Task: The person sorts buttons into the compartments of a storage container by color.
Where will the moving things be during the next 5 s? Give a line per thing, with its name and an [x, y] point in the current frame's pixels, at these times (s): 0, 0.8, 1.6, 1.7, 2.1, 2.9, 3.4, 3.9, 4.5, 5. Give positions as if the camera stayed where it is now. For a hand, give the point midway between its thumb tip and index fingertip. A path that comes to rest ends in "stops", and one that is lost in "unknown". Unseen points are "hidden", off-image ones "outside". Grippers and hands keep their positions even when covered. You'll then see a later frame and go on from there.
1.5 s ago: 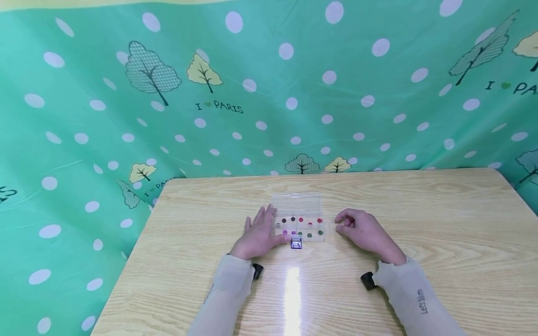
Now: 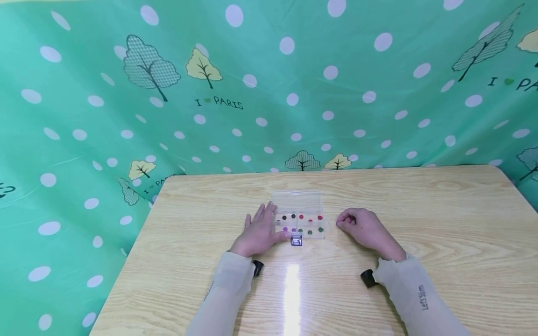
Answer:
small gray button: [338, 223] [337, 224] [333, 222] [332, 222] [329, 219] [318, 218] [310, 219] [303, 217] [294, 219] [287, 221]
right hand: [337, 225] [336, 224] [332, 223] [331, 222] [328, 219] [317, 219] [309, 220] [301, 220] [291, 223] [285, 224]

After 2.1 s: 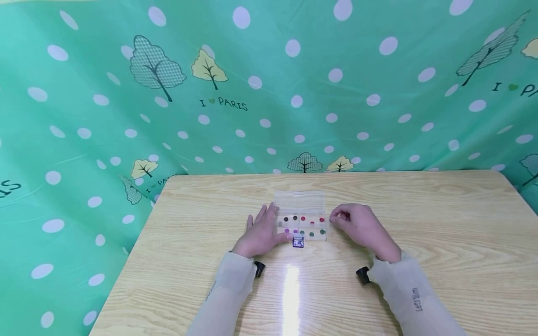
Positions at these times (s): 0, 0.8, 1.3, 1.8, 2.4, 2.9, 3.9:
small gray button: [331, 221] [321, 220] [313, 220] [305, 219] [296, 221] [289, 222] [280, 225]
right hand: [330, 221] [319, 220] [312, 222] [304, 222] [294, 224] [287, 225] [277, 227]

